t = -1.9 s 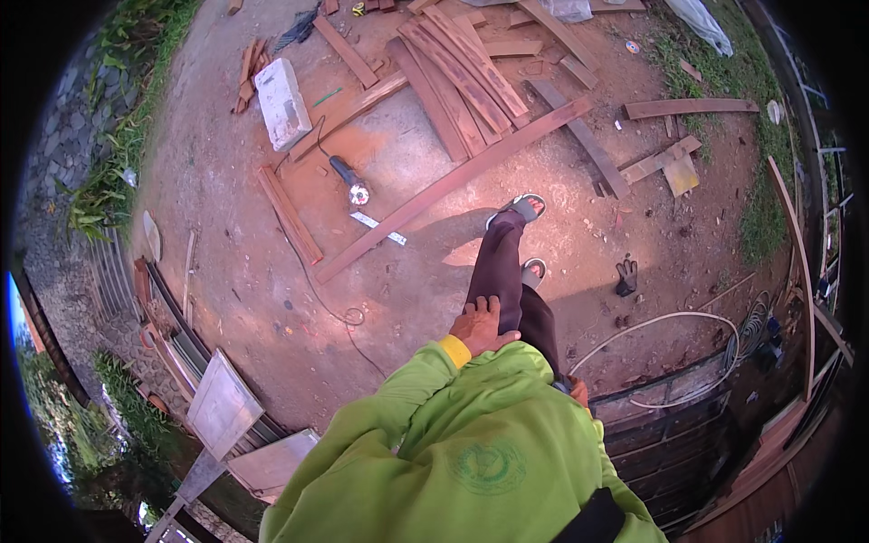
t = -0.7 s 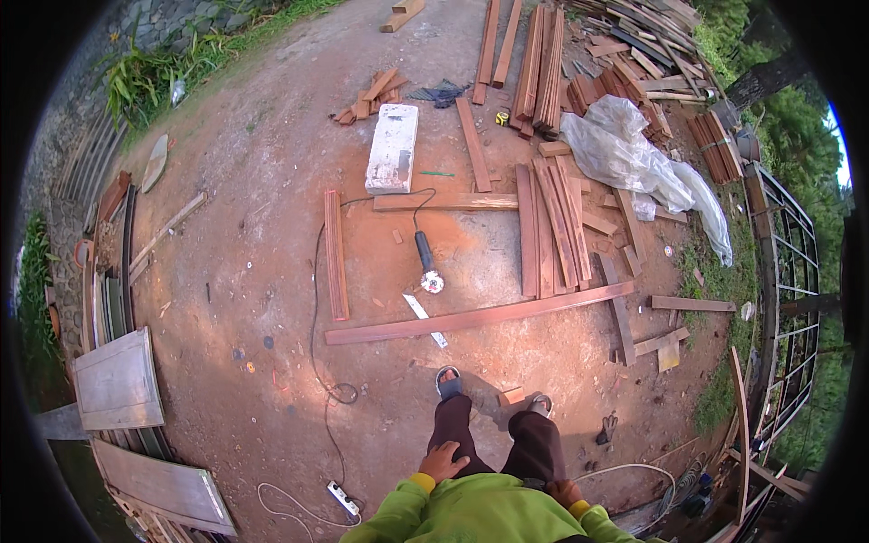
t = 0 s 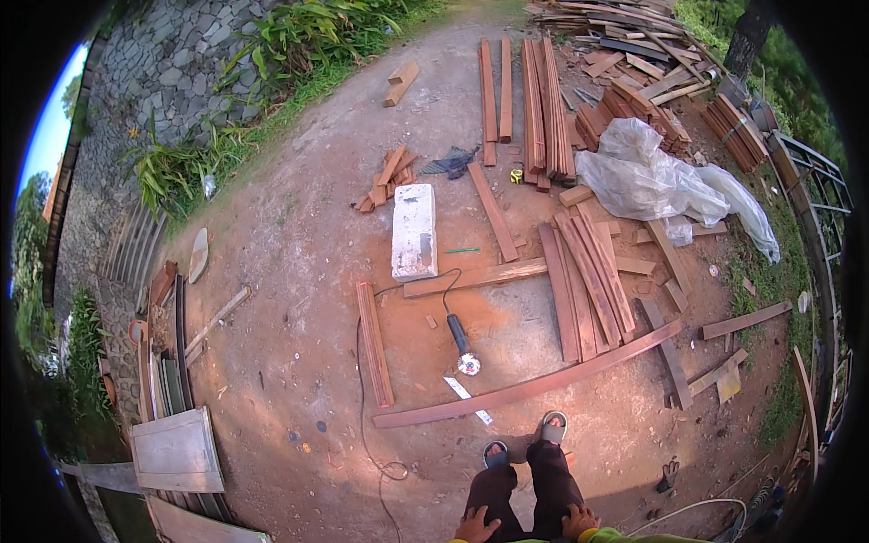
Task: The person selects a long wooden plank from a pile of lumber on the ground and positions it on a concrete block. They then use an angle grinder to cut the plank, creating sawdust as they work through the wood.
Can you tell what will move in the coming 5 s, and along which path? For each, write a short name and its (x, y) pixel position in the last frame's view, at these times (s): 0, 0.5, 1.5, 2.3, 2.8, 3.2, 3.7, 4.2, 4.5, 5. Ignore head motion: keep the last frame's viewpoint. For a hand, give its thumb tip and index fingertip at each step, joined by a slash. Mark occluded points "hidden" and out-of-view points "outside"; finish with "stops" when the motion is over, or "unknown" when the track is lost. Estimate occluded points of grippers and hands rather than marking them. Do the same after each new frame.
left hand: (500, 520)/(483, 505) (501, 517)/(486, 498) (488, 510)/(479, 497) (488, 507)/(479, 497) (491, 507)/(482, 497) (492, 507)/(483, 498) (490, 506)/(481, 496) (491, 502)/(481, 492) (473, 481)/(462, 475) (395, 402)/(365, 398)
right hand: (560, 518)/(571, 502) (541, 515)/(552, 499) (530, 508)/(538, 496) (533, 502)/(541, 493) (538, 499)/(544, 490) (539, 498)/(545, 489) (537, 499)/(544, 490) (541, 494)/(548, 485) (544, 485)/(552, 476) (529, 499)/(536, 488)

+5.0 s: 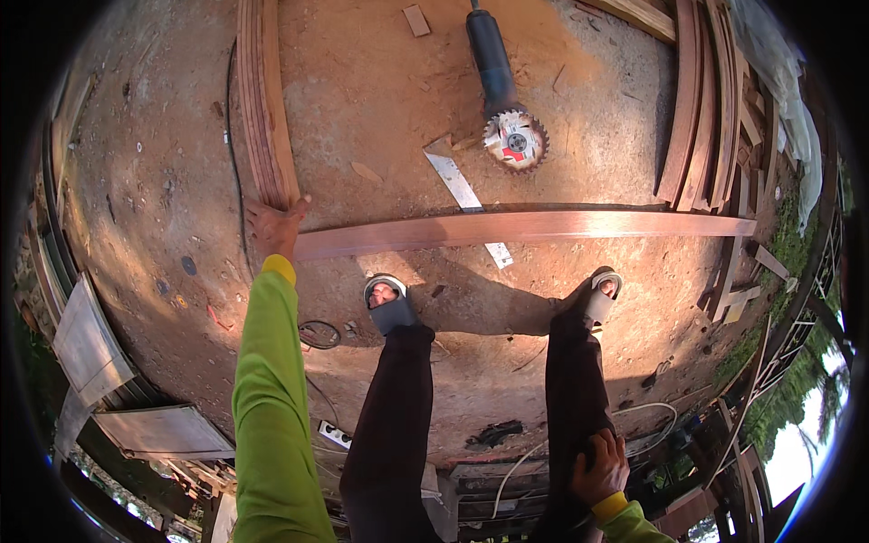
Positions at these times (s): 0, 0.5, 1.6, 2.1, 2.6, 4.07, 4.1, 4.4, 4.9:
tied bundle of short wooden slats: (263, 92) (252, 98) (640, 394) (598, 342) (594, 327) stops
left hand: (306, 202)/(244, 200) (258, 239)/(263, 209) (567, 431)/(558, 397) (512, 353)/(513, 322) (446, 358)/(446, 327) unknown
right hand: (582, 461)/(594, 442) (528, 453)/(550, 442) (616, 386)/(592, 368) (580, 345)/(559, 335) (544, 370)/(533, 371) (304, 134)/(294, 134) (298, 127)/(288, 128) unknown

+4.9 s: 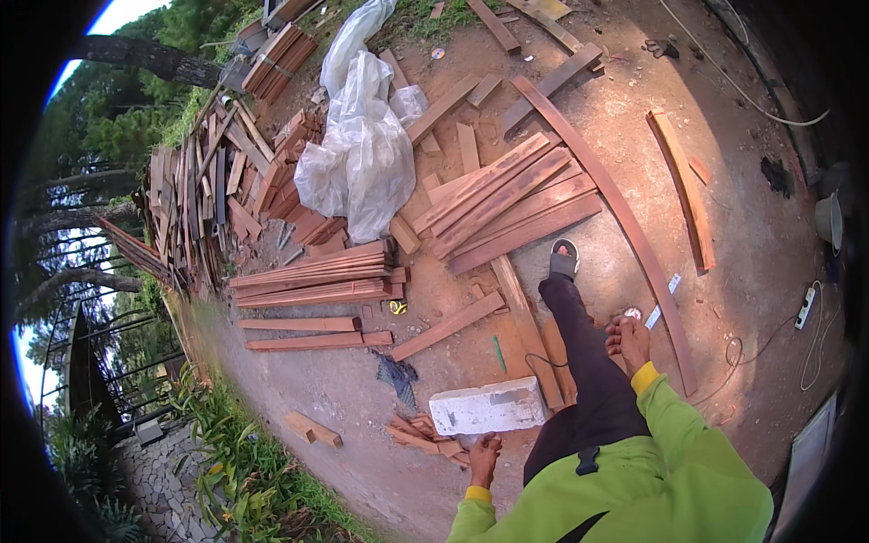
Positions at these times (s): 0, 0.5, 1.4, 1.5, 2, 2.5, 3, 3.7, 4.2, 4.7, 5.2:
stack of stained wooden planks: (508, 201) (508, 201) (508, 210) (507, 210) (517, 209) (524, 206) (519, 207) (524, 222) (507, 236) (510, 229) (516, 236)
left hand: (500, 434)/(496, 430) (457, 323)/(451, 321) (430, 230)/(438, 209) (431, 224)/(437, 204) (498, 173)/(487, 167) (505, 191)/(496, 173) (507, 199)/(499, 189) (504, 218)/(505, 224) (480, 243)/(484, 258) (481, 253)/(484, 266) (494, 277)/(497, 272)
right hand: (622, 320)/(613, 324) (551, 286)/(541, 295) (531, 244)/(532, 247) (531, 245)/(532, 246) (534, 243)/(531, 246) (530, 245)/(530, 250) (518, 229)/(523, 238) (531, 249)/(521, 252) (512, 264)/(507, 275) (509, 258)/(515, 270) (514, 263)/(527, 271)

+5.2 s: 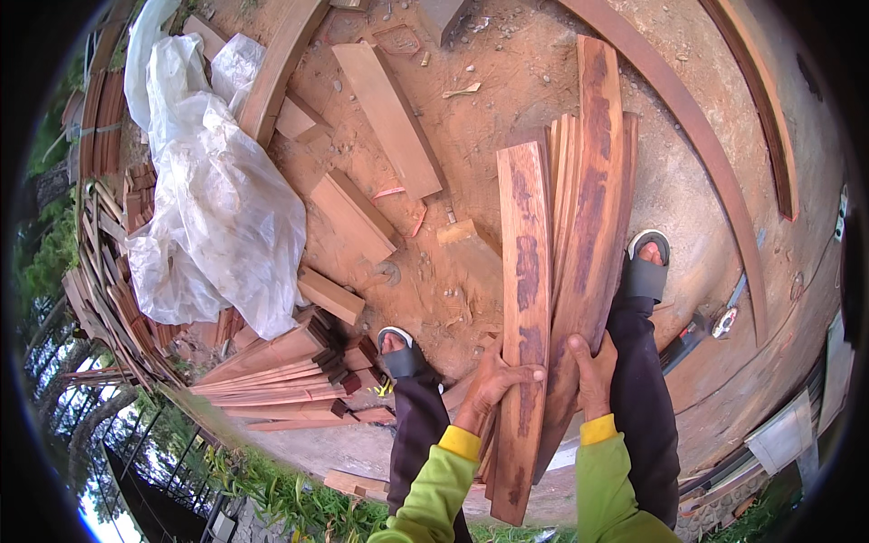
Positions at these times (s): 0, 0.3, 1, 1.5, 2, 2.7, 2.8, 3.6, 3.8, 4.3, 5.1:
stack of stained wooden planks: (563, 278) (525, 263) (439, 168) (437, 135) (447, 131) (456, 138) (460, 131) (459, 100) (511, 93) (521, 95) (521, 95)
left hand: (540, 375)/(531, 340) (524, 404)/(509, 365) (479, 186)/(460, 168) (439, 137)/(385, 112) (486, 201)/(446, 184) (454, 175)/(423, 174) (452, 172)/(425, 175) (515, 186)/(458, 190) (516, 203)/(462, 183) (468, 463)/(472, 447) (572, 473)/(546, 442)
right hand: (573, 337)/(585, 318) (553, 365)/(567, 335) (465, 137)/(482, 113) (530, 127)/(539, 91) (539, 186)/(551, 140) (546, 189)/(565, 145) (550, 195)/(571, 151) (576, 149)/(588, 124) (603, 166)/(607, 145) (685, 422)/(673, 412) (718, 532)/(734, 483)

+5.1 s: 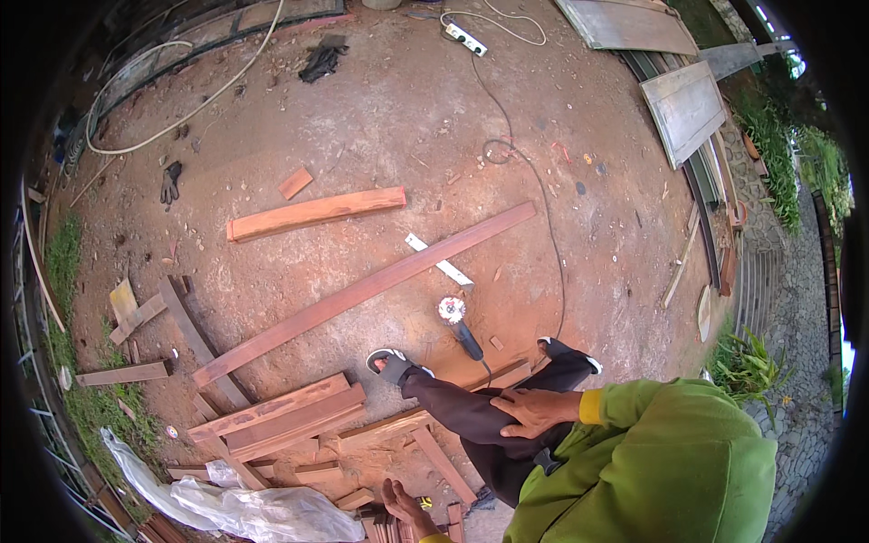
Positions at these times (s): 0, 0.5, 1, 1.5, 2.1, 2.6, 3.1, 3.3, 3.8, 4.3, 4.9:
long reddish wooden plank: (367, 288) (367, 288) (367, 288) (367, 288) (367, 288) (414, 237) (415, 215) (419, 205) (397, 240) (407, 295) (415, 348)
corded angle grinder: (459, 326) (459, 326) (459, 326) (459, 326) (459, 326) (459, 326) (459, 326) (454, 329) (463, 323) (457, 302) (464, 311)
left hand: (396, 483)/(388, 480) (528, 476)/(523, 476) (618, 381)/(600, 384) (648, 312)/(628, 332) (658, 315)/(637, 336) (626, 327)/(609, 340) (527, 385)/(511, 392) (490, 402)/(478, 402) (556, 332)/(554, 336) (564, 287)/(557, 284) (550, 358)/(548, 349)
right hand: (506, 434)/(495, 400) (619, 353)/(590, 332) (663, 276)/(652, 256) (657, 267)/(641, 253) (636, 260)/(616, 241) (510, 215)/(495, 200) (507, 210)/(493, 198) (516, 199)/(500, 186) (554, 214)/(537, 196) (586, 292)/(569, 274) (599, 339)/(601, 328)

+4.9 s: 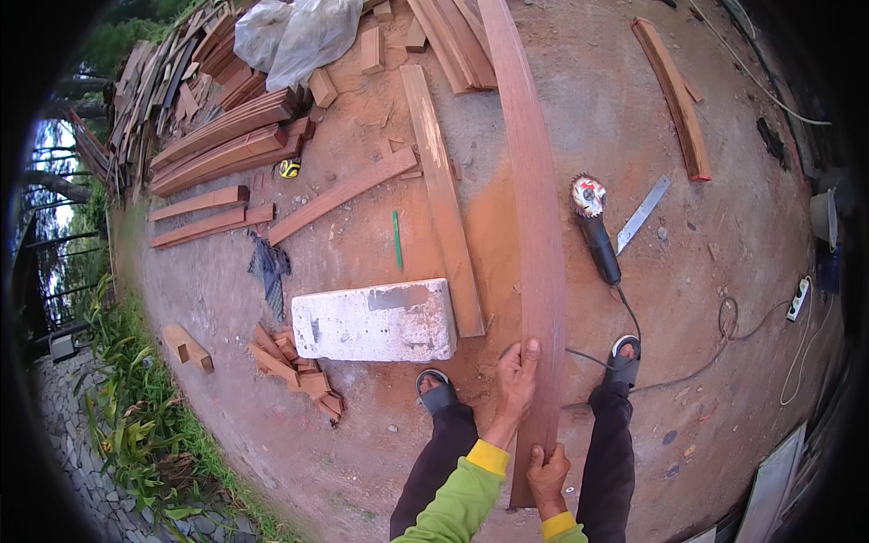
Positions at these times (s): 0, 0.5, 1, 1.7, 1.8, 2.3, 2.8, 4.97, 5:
long reddish wooden plank: (532, 170) (428, 188) (434, 183) (441, 180) (438, 181) (446, 203) (450, 221) (365, 119) (365, 119)
left hand: (532, 344)/(538, 348) (434, 263)/(445, 269) (454, 281)/(440, 265) (469, 297)/(447, 274) (467, 295)/(443, 273) (468, 300)/(450, 277) (421, 328)/(420, 314) (357, 516)/(369, 520) (355, 516)/(369, 520)
right hand: (528, 448)/(543, 452) (464, 364)/(481, 371) (473, 346)/(482, 342) (483, 350)/(491, 340) (483, 350)/(491, 340) (488, 349)/(493, 336) (488, 321)/(491, 322) (515, 455)/(526, 440) (505, 457)/(516, 442)

